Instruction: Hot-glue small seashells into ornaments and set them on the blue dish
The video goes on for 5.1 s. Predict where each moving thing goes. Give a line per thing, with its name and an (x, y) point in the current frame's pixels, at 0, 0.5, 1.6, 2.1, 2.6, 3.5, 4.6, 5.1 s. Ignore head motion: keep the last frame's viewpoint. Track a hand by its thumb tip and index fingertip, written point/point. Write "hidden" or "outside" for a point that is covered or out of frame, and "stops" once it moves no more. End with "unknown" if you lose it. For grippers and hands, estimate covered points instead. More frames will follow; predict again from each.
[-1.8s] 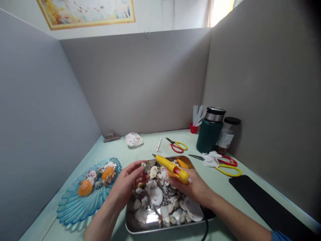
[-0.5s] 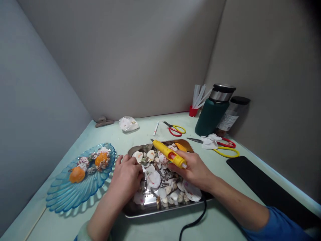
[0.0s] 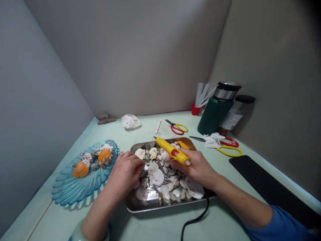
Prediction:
yellow hot glue gun: (174, 152) (173, 152) (174, 153) (174, 152) (184, 143) (181, 144) (172, 164) (171, 167)
small metal hair clip: hidden hidden hidden (149, 170) (153, 171) (161, 166) (143, 155) (143, 155)
left hand: (143, 166)/(146, 169) (147, 176)/(149, 176) (150, 189)/(149, 195) (151, 169)/(150, 175) (154, 168)/(152, 168) (163, 168)/(162, 167) (143, 155)/(143, 155) (143, 155)/(143, 155)
right hand: (172, 162)/(174, 160) (171, 163)/(173, 160) (171, 164)/(174, 161) (172, 162)/(175, 161) (170, 161)/(168, 152) (165, 161)/(164, 152) (166, 169)/(165, 166) (169, 173)/(165, 169)

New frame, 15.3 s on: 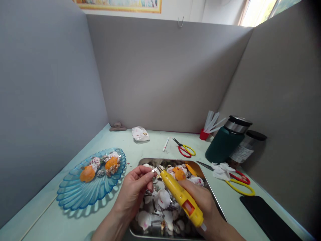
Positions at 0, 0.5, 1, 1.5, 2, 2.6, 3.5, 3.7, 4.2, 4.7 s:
yellow hot glue gun: (180, 195) (179, 196) (180, 196) (185, 188) (193, 181) (193, 181) (197, 179) (197, 179) (192, 181) (191, 178)
small metal hair clip: (154, 172) (154, 172) (155, 172) (155, 174) (174, 189) (176, 191) (179, 186) (179, 187) (176, 190) (177, 188)
left hand: (155, 172)/(153, 172) (155, 172)/(152, 172) (156, 172)/(153, 173) (156, 173)/(154, 173) (176, 190)/(171, 192) (179, 194)/(173, 196) (151, 204)/(153, 207) (154, 195)/(155, 201) (174, 194)/(167, 191) (160, 191)/(162, 193)
right hand: (181, 199)/(176, 190) (180, 200)/(176, 191) (180, 201)/(175, 191) (181, 194)/(178, 185) (179, 189)/(175, 185) (179, 190)/(177, 193) (181, 186)/(184, 195) (181, 187)/(185, 195) (179, 190)/(182, 196) (179, 189)/(181, 192)

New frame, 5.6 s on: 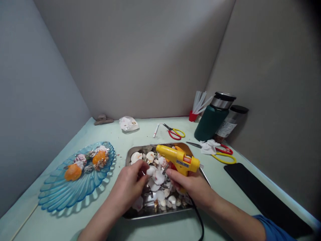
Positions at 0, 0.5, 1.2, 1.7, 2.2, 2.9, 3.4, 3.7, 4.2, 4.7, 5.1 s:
small metal hair clip: (165, 169) (161, 171) (155, 173) (156, 173) (155, 173) (161, 178) (162, 178) hidden hidden hidden (160, 178)
small white seashell: (150, 171) (157, 174) (162, 173) (164, 174) (164, 175) (159, 175) (160, 174) (163, 174) (164, 175) (162, 175) (160, 176)
left hand: (149, 175)/(151, 172) (160, 178)/(157, 172) (163, 176)/(159, 172) (163, 177)/(161, 173) (166, 178)/(161, 171) (164, 178)/(156, 178) (165, 178)/(158, 177) (166, 178)/(161, 177) (162, 174)/(160, 173) (163, 178)/(158, 176) (162, 177)/(158, 179)

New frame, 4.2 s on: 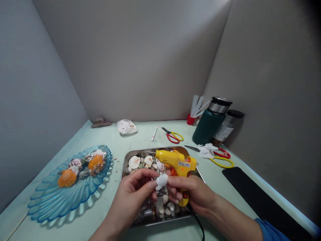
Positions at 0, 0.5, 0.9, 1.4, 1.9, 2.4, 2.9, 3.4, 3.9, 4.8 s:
yellow hot glue gun: (178, 163) (177, 164) (176, 165) (176, 167) (177, 167) (159, 180) (154, 185) stops
small metal hair clip: hidden hidden (159, 183) (159, 181) (155, 175) (144, 165) (145, 168) (140, 168) (144, 172) (142, 170)
small white seashell: (162, 180) (160, 180) (158, 181) (159, 183) (158, 177) (146, 170) (145, 168) (147, 167) (146, 170) (144, 167)
left hand: (161, 180)/(159, 178) (161, 184)/(156, 181) (161, 182)/(156, 185) (160, 183)/(159, 181) (156, 175)/(153, 170) (143, 167)/(143, 163) (145, 171)/(145, 165) (146, 170)/(143, 165) (147, 171)/(146, 171) (147, 169)/(145, 164)
right hand: (168, 180)/(169, 182) (165, 180)/(166, 182) (164, 179)/(163, 177) (163, 180)/(164, 180) (164, 178)/(163, 175) (166, 193)/(162, 173) (152, 173)/(151, 171) (151, 167)/(151, 171) (152, 167)/(149, 171) (150, 168)/(149, 173)

